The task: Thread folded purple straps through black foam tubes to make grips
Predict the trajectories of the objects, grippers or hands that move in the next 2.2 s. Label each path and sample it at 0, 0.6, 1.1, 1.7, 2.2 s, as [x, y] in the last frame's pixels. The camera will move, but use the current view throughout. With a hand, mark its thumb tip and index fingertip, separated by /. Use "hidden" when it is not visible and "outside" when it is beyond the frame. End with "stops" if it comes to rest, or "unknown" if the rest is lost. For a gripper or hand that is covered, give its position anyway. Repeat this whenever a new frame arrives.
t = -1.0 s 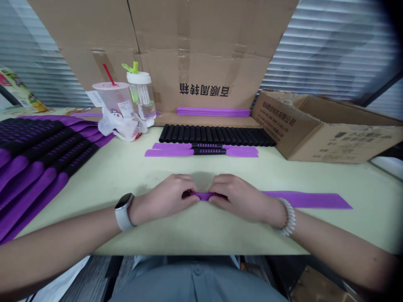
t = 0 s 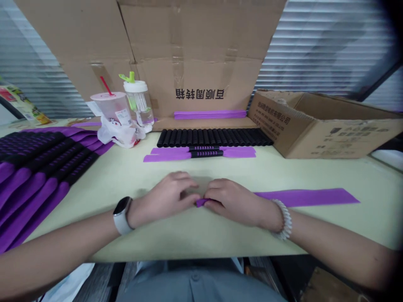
black foam tube: [162, 138] [164, 135] [161, 128] [187, 193] [166, 166]
left hand: [197, 190]/[197, 186] [174, 138]/[170, 136] [164, 130]/[163, 124] [191, 197]/[193, 191] [173, 168]/[176, 161]

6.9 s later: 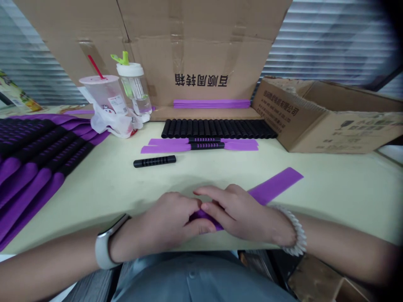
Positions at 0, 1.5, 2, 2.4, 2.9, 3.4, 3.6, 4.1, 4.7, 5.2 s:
purple webbing strap: [253, 197] hidden hidden hidden [232, 183] [249, 180] [253, 180] [258, 180] [261, 180] [260, 182]

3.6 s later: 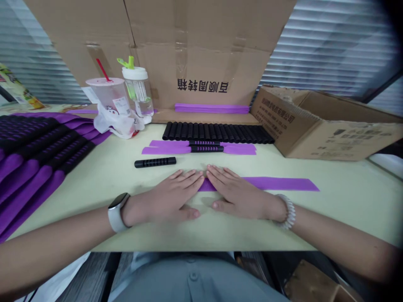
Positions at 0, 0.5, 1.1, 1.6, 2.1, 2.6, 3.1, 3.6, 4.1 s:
purple webbing strap: [251, 183] [256, 183] [258, 184] [258, 185] [262, 188] [262, 189] [264, 191] [264, 192] [267, 196]
left hand: [202, 214]/[205, 179] [190, 189]/[199, 180] [186, 186]/[195, 180] [193, 188]/[196, 183] [194, 187]/[198, 184] [197, 193]/[197, 191] [197, 195]/[200, 192] [197, 196]/[200, 196] [199, 198]/[198, 199]
right hand: [209, 207]/[206, 173] [215, 205]/[211, 173] [214, 205]/[208, 170] [212, 215]/[204, 179] [212, 211]/[204, 182] [209, 195]/[206, 194] [207, 197]/[206, 197] stops

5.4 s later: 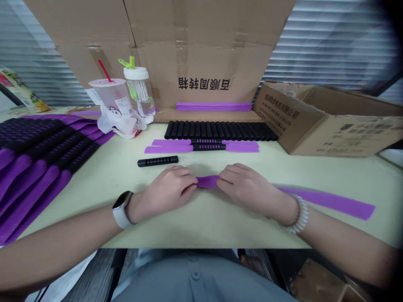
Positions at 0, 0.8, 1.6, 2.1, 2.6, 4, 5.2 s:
purple webbing strap: [283, 192] [268, 188] [264, 185] [264, 185] [264, 185] [278, 197] [299, 206]
left hand: [195, 184]/[197, 187] [198, 188]/[201, 187] [200, 188]/[202, 187] [199, 189]/[201, 186] [199, 190]/[200, 189] [203, 198]/[201, 201] [177, 163]/[177, 157]
right hand: [222, 184]/[224, 191] [211, 191]/[207, 190] [210, 189]/[207, 188] [209, 190]/[208, 189] [209, 192]/[210, 190] [209, 199]/[209, 204] [211, 191]/[212, 199]

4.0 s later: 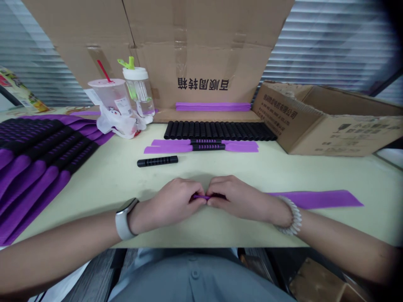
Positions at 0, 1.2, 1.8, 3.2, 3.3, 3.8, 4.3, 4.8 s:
purple webbing strap: [277, 196] [297, 205] [300, 206] [296, 204] [298, 205] [296, 206] [291, 204] [300, 199]
black foam tube: [157, 161] [164, 161] [188, 189] [192, 191] [193, 191] [195, 195] stops
left hand: [203, 198]/[200, 201] [177, 163]/[177, 157] [200, 194]/[201, 186] [201, 194]/[202, 188] [201, 195]/[201, 191] [203, 199]/[200, 199] [198, 198]/[201, 195] [200, 199]/[203, 197]
right hand: [209, 199]/[208, 204] [210, 191]/[211, 199] [210, 189]/[217, 197] [211, 196]/[211, 200] [210, 196]/[211, 201] [209, 196]/[210, 203] [209, 194]/[210, 195] [216, 197]/[216, 200]

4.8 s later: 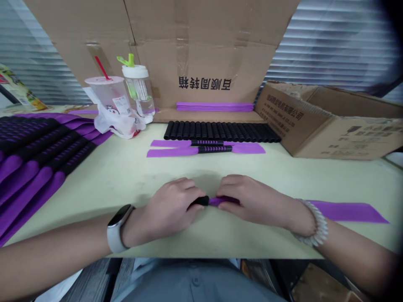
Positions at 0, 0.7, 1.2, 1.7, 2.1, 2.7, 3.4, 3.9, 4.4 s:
purple webbing strap: [310, 206] [304, 214] [317, 206] [318, 208] [327, 217] [282, 198] [276, 198] [281, 200] [315, 213]
black foam tube: [194, 201] [197, 200] [192, 200] [193, 200] [198, 201] [190, 200] [150, 197] [150, 197] [188, 198]
left hand: [200, 204]/[204, 201] [201, 204]/[201, 202] [196, 202]/[202, 196] [197, 203]/[202, 198] [198, 204]/[203, 201] [191, 206]/[191, 197] [202, 202]/[202, 201] [204, 203]/[206, 205] [199, 202]/[201, 196]
right hand: [218, 202]/[217, 205] [211, 198]/[214, 204] [226, 205]/[223, 203] [223, 201]/[228, 204] [219, 201]/[227, 206] [216, 204]/[213, 199] [218, 205]/[218, 205] [222, 200]/[220, 207] [221, 199]/[218, 204]

